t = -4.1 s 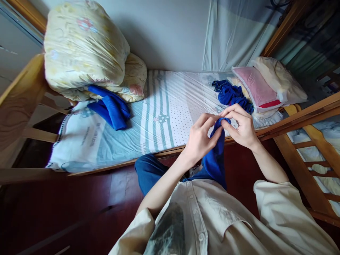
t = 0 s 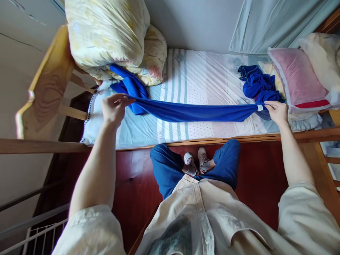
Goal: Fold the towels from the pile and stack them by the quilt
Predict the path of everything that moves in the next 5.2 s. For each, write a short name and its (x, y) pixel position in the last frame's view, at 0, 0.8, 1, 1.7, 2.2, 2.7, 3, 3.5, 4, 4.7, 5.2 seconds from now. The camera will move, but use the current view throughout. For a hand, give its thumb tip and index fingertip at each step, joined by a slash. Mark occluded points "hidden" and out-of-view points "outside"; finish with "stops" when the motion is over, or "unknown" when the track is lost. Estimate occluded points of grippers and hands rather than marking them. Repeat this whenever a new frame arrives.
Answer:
blue towel: (195, 113) (197, 116) (197, 117) (197, 120) (195, 121) (193, 121) (194, 121) (194, 121) (196, 122) (201, 121) (202, 121)
left hand: (130, 95)/(127, 98) (158, 133)/(160, 133) (158, 135)/(161, 136) (165, 132)/(167, 130) (183, 125)/(181, 120) (183, 126)/(181, 119) (182, 126)/(180, 119) (183, 126)/(180, 119) (183, 126)/(182, 119) (182, 126)/(180, 119) (166, 123)/(162, 119)
right hand: (264, 105)/(262, 103) (237, 128)/(233, 128) (238, 130)/(234, 131) (235, 132)/(233, 132) (182, 123)/(180, 118) (199, 122)/(195, 118) (215, 120)/(213, 115) (229, 119)/(230, 114) (231, 118)/(233, 113) (219, 122)/(222, 117) (218, 123)/(222, 118)

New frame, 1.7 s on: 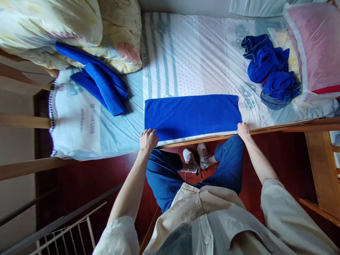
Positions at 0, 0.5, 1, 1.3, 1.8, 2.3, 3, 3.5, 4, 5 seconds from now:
blue towel: (193, 116) (190, 117) (189, 117) (189, 117) (189, 117) (192, 117) (198, 116) (199, 116) (200, 116) (195, 117)
left hand: (156, 134)/(158, 130) (177, 123)/(174, 116) (177, 123)/(173, 115) (176, 124)/(173, 115) (177, 124)/(173, 115) (177, 123)/(175, 115) (175, 123)/(173, 115) (156, 123)/(151, 117) (176, 114)/(171, 107) (187, 120)/(186, 112)
right hand: (239, 128)/(236, 126) (175, 121)/(172, 115) (195, 118)/(191, 112) (214, 114)/(212, 108) (232, 111)/(232, 105) (233, 110)/(235, 104) (219, 116)/(223, 109) stops

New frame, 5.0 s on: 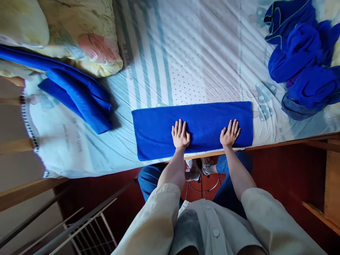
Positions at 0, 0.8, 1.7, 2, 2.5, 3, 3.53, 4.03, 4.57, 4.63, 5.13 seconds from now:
blue towel: (195, 127) (188, 130) (192, 129) stops
left hand: (186, 132)/(184, 121) (189, 132)/(186, 121) (189, 132)/(186, 120) (188, 132)/(186, 121) (180, 141)/(179, 130) (169, 155)/(165, 145) (204, 156)/(205, 145) (209, 154)/(208, 152) (201, 150)/(202, 149) (201, 149)/(203, 149) (200, 149)/(206, 153)
right hand: (225, 127)/(230, 119) (229, 109)/(235, 101) (236, 125)/(238, 115) (237, 126)/(239, 116) (239, 128)/(241, 119) (251, 134)/(250, 125) (190, 130)/(187, 121) (194, 110)/(190, 102) (196, 104)/(194, 104) (196, 104)/(193, 104) (195, 100)/(192, 99)

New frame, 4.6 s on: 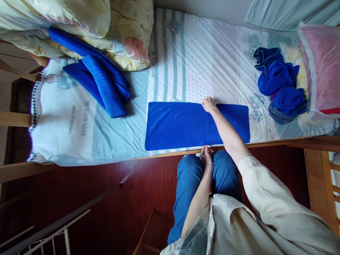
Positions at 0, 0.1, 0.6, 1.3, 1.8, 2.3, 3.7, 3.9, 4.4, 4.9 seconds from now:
blue towel: (199, 125) (199, 126) (199, 124) (216, 121) (228, 102) (243, 97) (217, 130) (213, 103) (203, 116) (203, 119)
right hand: (204, 105)/(201, 105) (203, 104)/(201, 105) (204, 101)/(201, 100) (232, 83)/(231, 83) (309, 74)/(312, 65) outside (268, 105)/(269, 97) (263, 86)/(266, 79) (226, 134)/(228, 133) (223, 135)/(227, 135)

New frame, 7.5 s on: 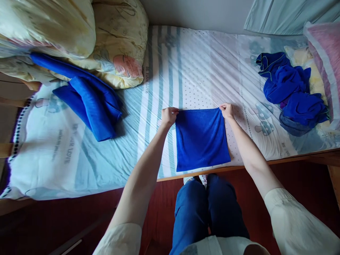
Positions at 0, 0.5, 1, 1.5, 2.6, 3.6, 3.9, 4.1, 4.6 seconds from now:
blue towel: (202, 138) (200, 136) (200, 135) (199, 132) (199, 133) (198, 133) (197, 129) (199, 128) (198, 131)
left hand: (177, 112)/(179, 110) (174, 108)/(175, 109) (183, 111)/(182, 106) (194, 122)/(189, 111) (177, 165)/(176, 160) (187, 143)/(180, 131) (186, 122)/(177, 111) (186, 116)/(176, 105) unknown
right hand: (220, 108)/(218, 107) (217, 109)/(216, 108) (211, 107)/(211, 103) (205, 119)/(206, 107) (226, 155)/(226, 150) (215, 136)/(218, 125) (209, 118)/(211, 109) (207, 112)/(208, 103) (209, 147)/(209, 135)

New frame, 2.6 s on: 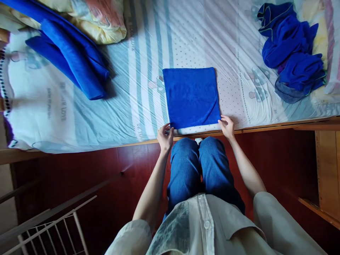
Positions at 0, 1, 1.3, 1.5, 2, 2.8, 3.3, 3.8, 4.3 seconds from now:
left hand: (172, 127)/(170, 123) (180, 106)/(173, 95) (178, 86)/(168, 76) (179, 80)/(167, 67) unknown
right hand: (219, 120)/(219, 116) (209, 102)/(212, 91) (203, 83)/(205, 75) (200, 75)/(201, 66) (202, 112)/(202, 100) (220, 120)/(221, 123) (220, 124)/(220, 124) (218, 123)/(217, 121) (215, 117)/(219, 119)

